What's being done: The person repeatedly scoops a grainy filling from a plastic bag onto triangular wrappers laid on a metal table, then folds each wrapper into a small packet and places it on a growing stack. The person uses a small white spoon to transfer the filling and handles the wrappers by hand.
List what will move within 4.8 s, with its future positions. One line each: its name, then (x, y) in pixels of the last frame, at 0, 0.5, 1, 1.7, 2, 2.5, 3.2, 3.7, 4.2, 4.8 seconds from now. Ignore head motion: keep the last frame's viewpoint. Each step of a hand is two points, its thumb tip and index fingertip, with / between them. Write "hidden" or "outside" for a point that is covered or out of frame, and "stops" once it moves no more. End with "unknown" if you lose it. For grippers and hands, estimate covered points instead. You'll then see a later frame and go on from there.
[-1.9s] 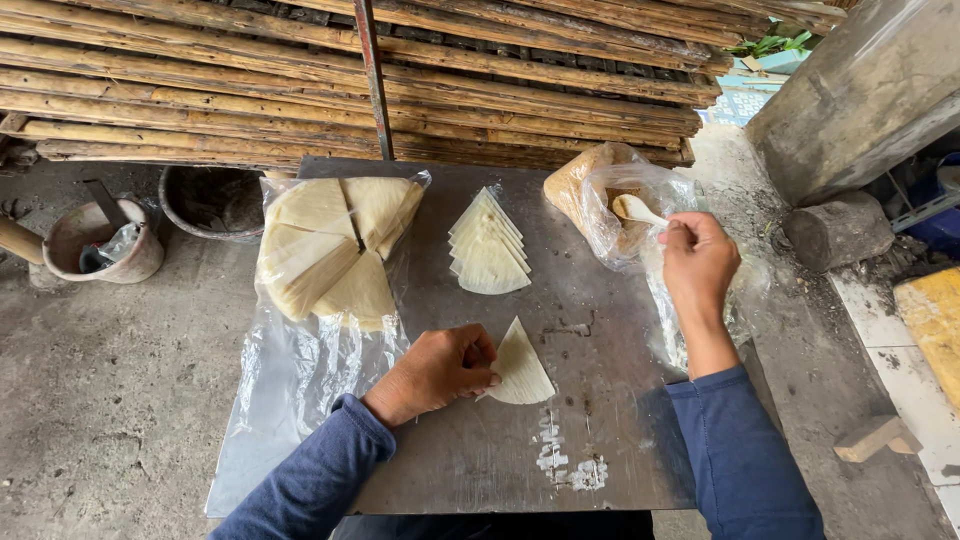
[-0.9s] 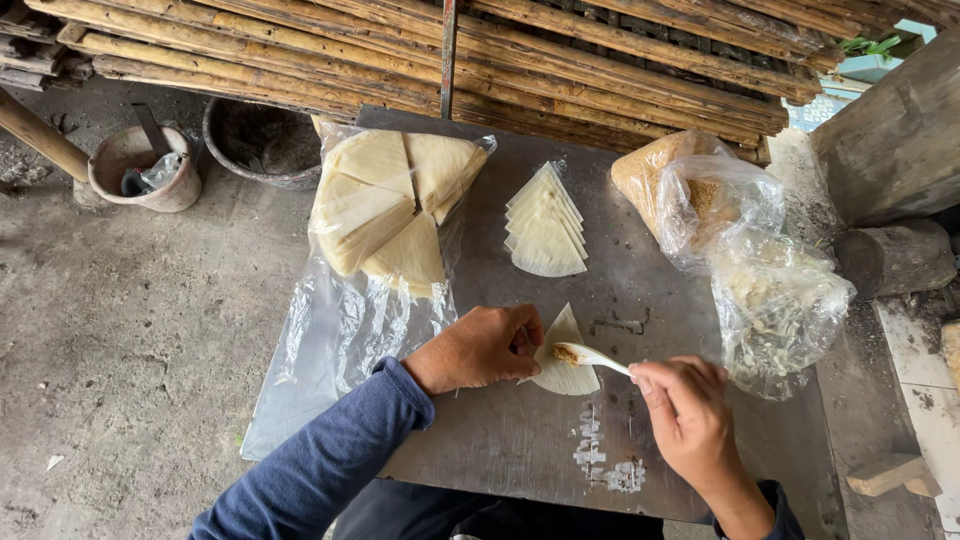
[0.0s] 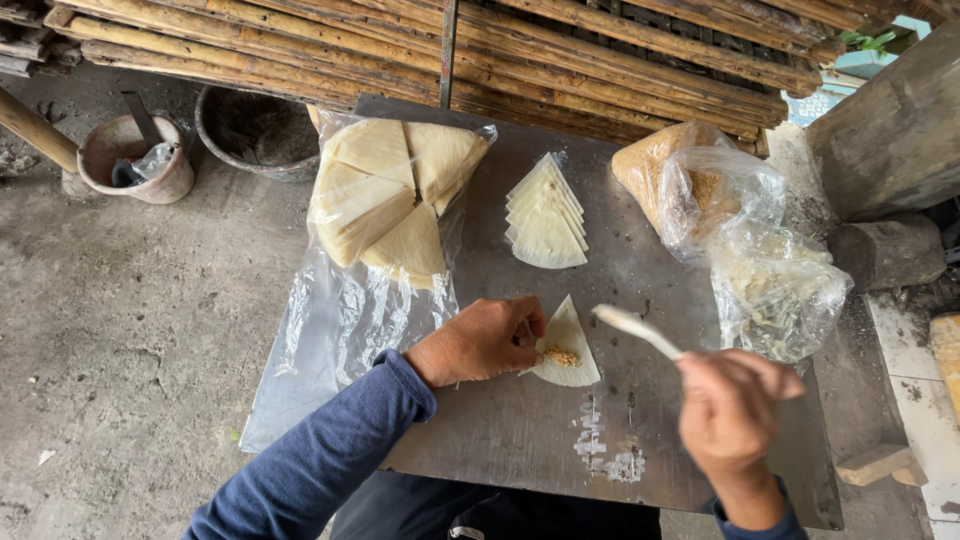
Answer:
small white spoon: (638, 328) (707, 217) hidden hidden hidden hidden hidden hidden hidden hidden
triangular pastry wrapper: (566, 349) (566, 355) (567, 349) (563, 350) (561, 349) (561, 340) (563, 332) (562, 334) (563, 329) (562, 323)
left hand: (535, 358)/(532, 338) (535, 345)/(541, 332) (549, 358)/(551, 337) (546, 361)/(554, 334) (547, 360)/(552, 334) (552, 366)/(552, 356) (556, 365)/(554, 351) (551, 350)/(554, 338) (555, 343)/(548, 329) (550, 342)/(549, 335)
right hand: (686, 367)/(688, 361) (718, 253)/(720, 225) (599, 384)/(593, 373) (577, 378)/(568, 350) (580, 372)/(579, 364) (566, 374)/(564, 362) (568, 384)/(564, 360) (575, 350)/(573, 341) stops

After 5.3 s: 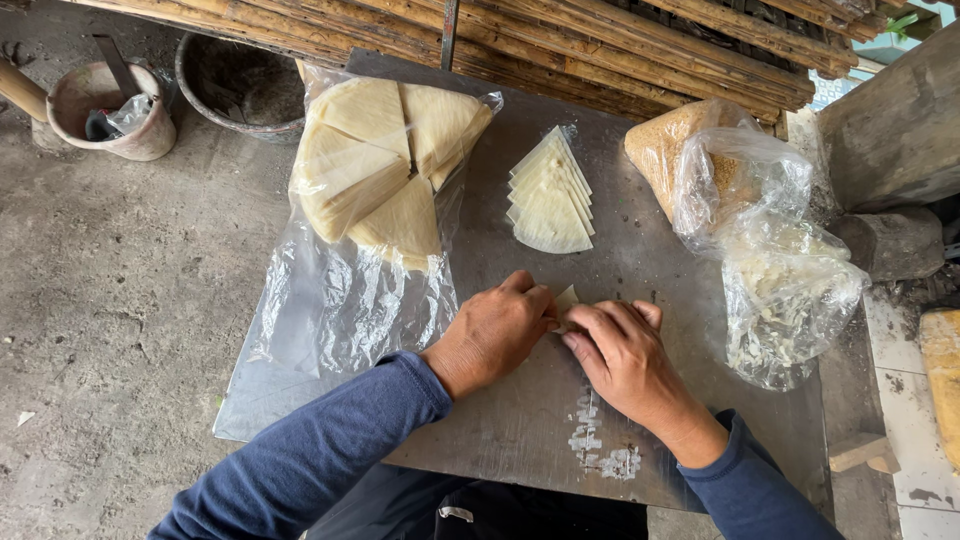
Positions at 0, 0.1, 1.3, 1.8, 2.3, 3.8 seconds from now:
triangular pastry wrapper: (562, 309) (563, 308) (559, 302) (554, 335) (545, 316) hidden
left hand: (552, 321)/(543, 311) (550, 320)/(542, 309) (553, 304)/(551, 289) (542, 338)/(539, 326) (539, 327)/(549, 292) (514, 232)/(499, 223)
right hand: (565, 336)/(570, 321) (563, 340)/(567, 326) (573, 314)/(568, 300) (557, 346)/(561, 334) (533, 362)/(558, 302) (526, 426)/(528, 412)

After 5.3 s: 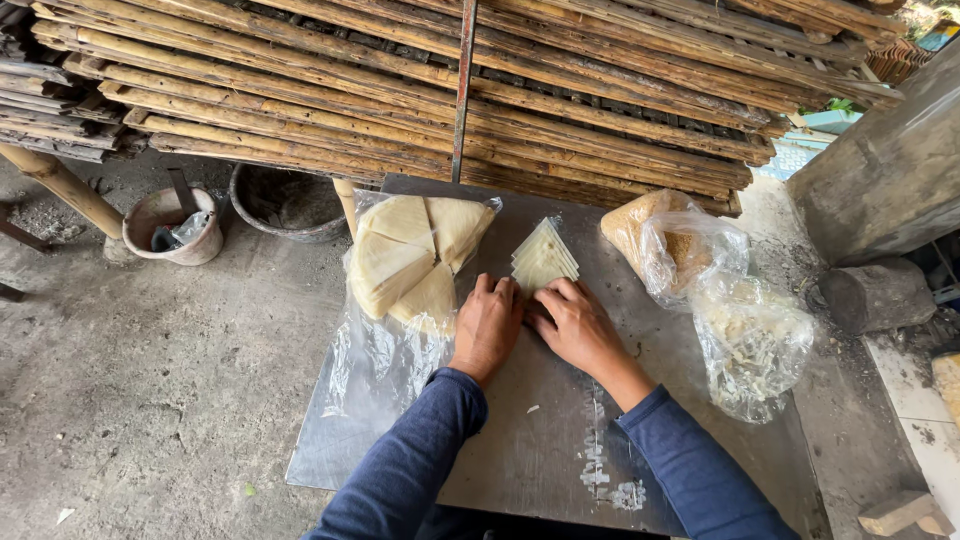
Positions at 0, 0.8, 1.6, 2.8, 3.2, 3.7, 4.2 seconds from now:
triangular pastry wrapper: (542, 267) (542, 267) (554, 264) (556, 275) (562, 355) (563, 377) (563, 377)
left hand: (520, 298)/(511, 292) (526, 300)/(515, 296) (527, 297)/(516, 297) (533, 291)/(527, 287) (525, 358)/(514, 357) (533, 390)/(521, 383) (537, 386)/(525, 380)
right hand: (535, 316)/(537, 298) (544, 312)/(545, 301) (544, 314)/(547, 306) (584, 283)/(586, 279) (561, 406)/(552, 390) (594, 401)/(595, 374) (669, 279)/(667, 268)

